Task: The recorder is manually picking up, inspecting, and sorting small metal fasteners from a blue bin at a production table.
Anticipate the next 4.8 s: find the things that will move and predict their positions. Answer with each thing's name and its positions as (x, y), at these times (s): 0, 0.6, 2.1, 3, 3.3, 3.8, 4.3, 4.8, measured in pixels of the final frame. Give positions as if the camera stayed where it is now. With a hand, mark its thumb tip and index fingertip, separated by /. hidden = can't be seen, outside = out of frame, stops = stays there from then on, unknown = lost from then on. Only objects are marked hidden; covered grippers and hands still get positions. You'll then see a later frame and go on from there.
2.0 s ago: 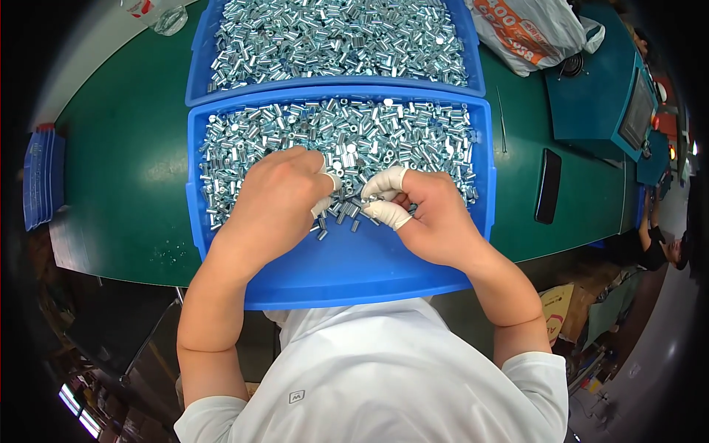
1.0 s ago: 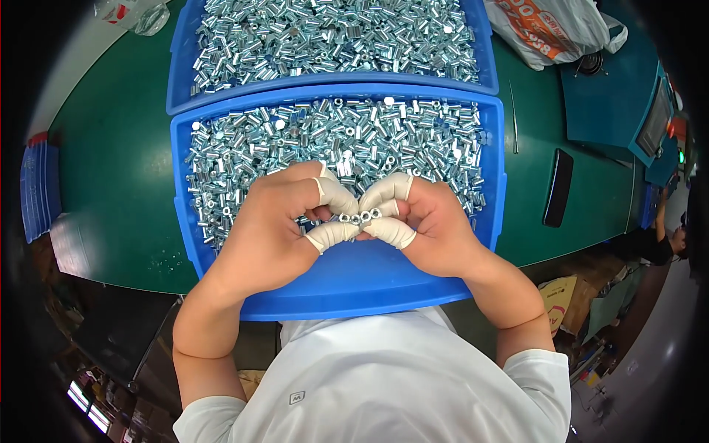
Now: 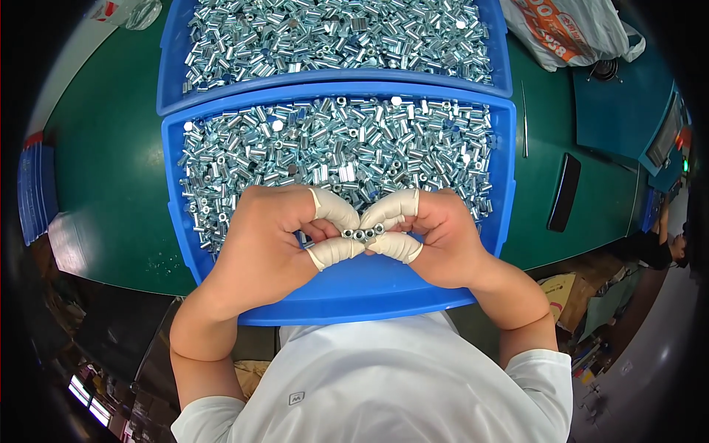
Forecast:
bunch of silver fasteners: (363, 233) (367, 231) (369, 273) (365, 272) (369, 272) (371, 273) (369, 268) (368, 258)
left hand: (358, 249)/(352, 224) (357, 246)/(352, 224) (358, 279)/(347, 266) (361, 281)/(347, 263) (353, 278)/(346, 261) (354, 279)/(346, 263) (357, 275)/(348, 262) (357, 270)/(349, 255)
right hand: (370, 243)/(363, 224) (371, 248)/(369, 226) (369, 281)/(373, 261) (369, 285)/(372, 262) (371, 278)/(371, 263) (372, 276)/(372, 262) (371, 283)/(374, 256) (371, 274)/(369, 253)

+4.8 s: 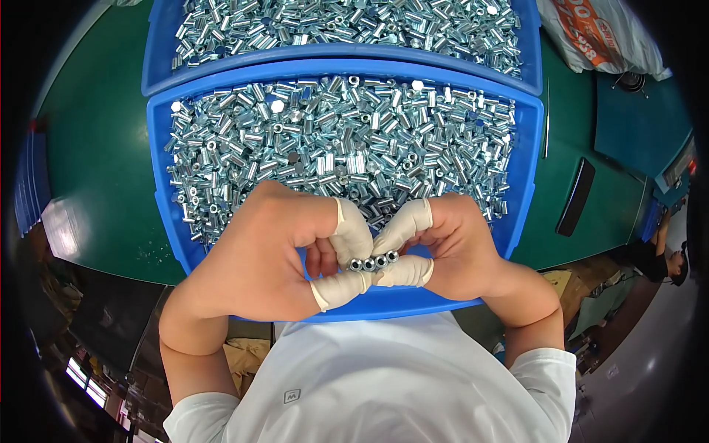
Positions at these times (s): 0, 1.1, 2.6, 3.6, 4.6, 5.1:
left hand: (362, 275)/(354, 261) (356, 265)/(360, 246) (223, 232)/(209, 214) (179, 195)/(150, 174) (177, 204)/(156, 179) (185, 213)/(163, 176)
right hand: (377, 279)/(375, 256) (373, 266)/(373, 243) (489, 214)/(492, 206) (588, 393)/(554, 373) (513, 211)/(531, 181) (495, 197)/(510, 171)

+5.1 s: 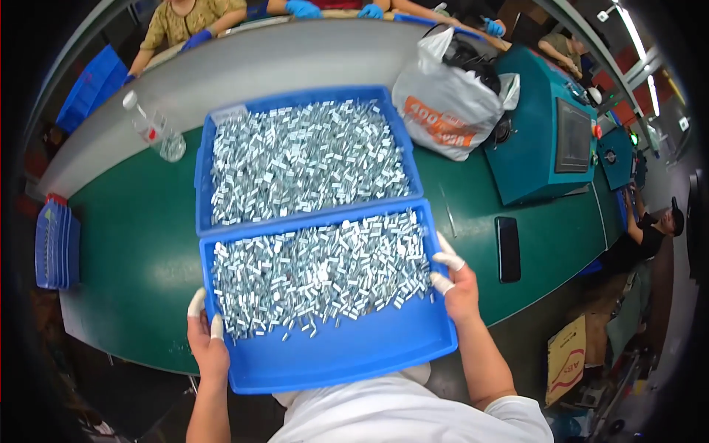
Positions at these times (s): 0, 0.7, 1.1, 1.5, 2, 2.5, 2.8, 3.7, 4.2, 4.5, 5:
left hand: (218, 316)/(203, 288) (225, 309)/(207, 279) (219, 304)/(204, 275) (277, 289)/(271, 264) (305, 293)/(310, 272) (303, 289)/(310, 263) (300, 289)/(304, 262) (291, 275)/(304, 262) (304, 280)/(307, 273) (302, 281)/(303, 276) (297, 278)/(305, 274)
right hand: (432, 278)/(432, 255) (438, 278)/(436, 252) (435, 271)/(431, 245) (382, 278)/(375, 257) (333, 287)/(328, 270) (330, 280)/(328, 272) (329, 278)/(327, 269) (338, 260)/(327, 245) (335, 265)/(326, 258) (341, 275)/(322, 268) (342, 263)/(330, 256)

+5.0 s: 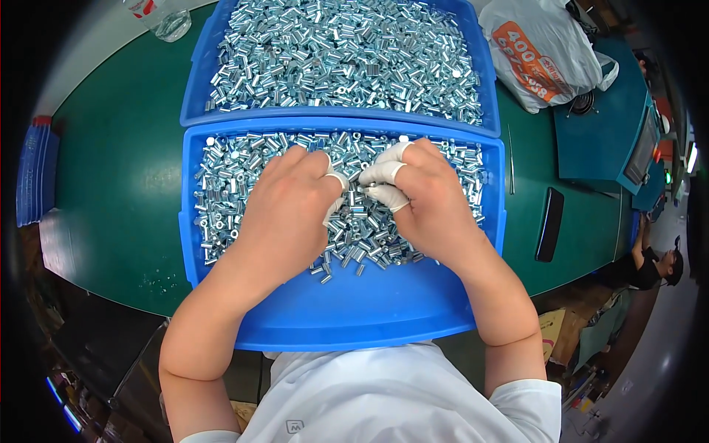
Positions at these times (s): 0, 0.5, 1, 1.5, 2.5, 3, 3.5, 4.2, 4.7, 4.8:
bunch of silver fasteners: hidden hidden (363, 181) (368, 197) (358, 206) (350, 218) (360, 239) (378, 253) (382, 282) (384, 285)
left hand: (316, 203)/(329, 198) (327, 201)/(332, 193) (343, 185)/(346, 178) (365, 201)/(367, 185) (347, 214)/(356, 195) (342, 229)/(349, 207) (350, 251)/(353, 231) (364, 271)/(365, 250) (368, 290)/(371, 274) (370, 293)/(371, 276)
right hand: (381, 191)/(370, 179) (376, 180)/(362, 166) (371, 199)/(366, 174) (372, 209)/(371, 185) (365, 215)/(362, 197) (361, 225)/(359, 208) (368, 246)/(371, 231) (385, 266)/(388, 247) (385, 291)/(389, 271) (385, 293)/(388, 272)

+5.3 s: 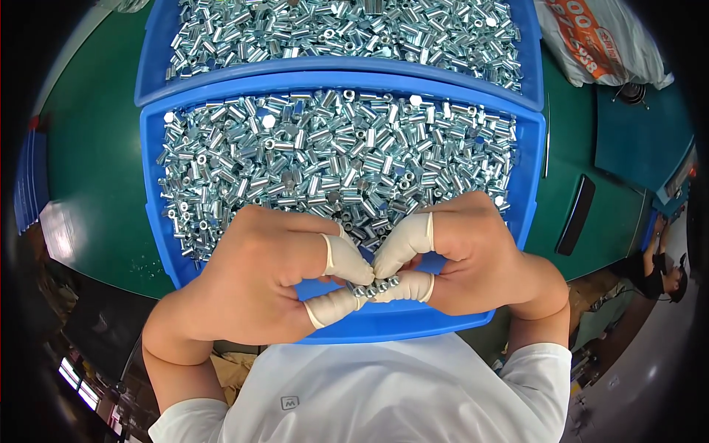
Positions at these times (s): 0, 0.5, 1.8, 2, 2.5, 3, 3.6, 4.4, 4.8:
bunch of silver fasteners: (377, 288) (381, 292) (379, 284) (377, 279) (371, 262) (372, 236) (398, 85) hidden hidden
left hand: (357, 293)/(361, 279) (365, 304)/(365, 286) (362, 296)/(362, 280) (364, 300)/(357, 277) (355, 280)/(355, 255) (361, 250)/(363, 227) (378, 114)/(374, 71) (391, 235)/(391, 229) (385, 211)/(386, 188)
right hand: (380, 292)/(386, 271) (383, 298)/(389, 275) (379, 312)/(387, 277) (380, 306)/(386, 272) (375, 290)/(383, 256) (374, 265)/(383, 233) (399, 106)/(397, 80) (393, 230)/(394, 208) (541, 144)/(548, 146)

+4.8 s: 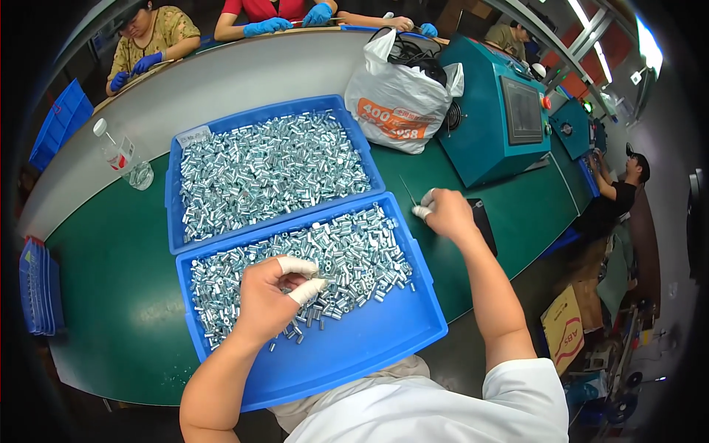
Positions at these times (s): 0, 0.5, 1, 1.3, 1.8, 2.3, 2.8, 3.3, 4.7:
single silver fastener: (322, 278) (310, 265) (297, 261) (294, 260) (287, 254) (301, 260) (298, 265) stops
thin metal pick tool: (414, 203) (420, 191) (432, 182) (426, 184) (363, 220) (346, 243) (343, 262) (341, 253) (342, 252)
left hand: (321, 285)/(316, 272) (303, 268)/(307, 256) (293, 260)/(295, 258) (289, 259)/(290, 257) (277, 252)/(285, 246) (291, 258)/(295, 254) (288, 261)/(290, 258) (289, 264)/(291, 260) (293, 266)/(289, 265)
right hand: (420, 208)/(427, 205) (422, 200)/(412, 192) (426, 176)/(423, 176) (415, 180)/(414, 187) (340, 223)/(326, 229) (320, 248)/(313, 249) (321, 265)/(311, 260) (323, 256)/(308, 250) (324, 259)/(309, 252)

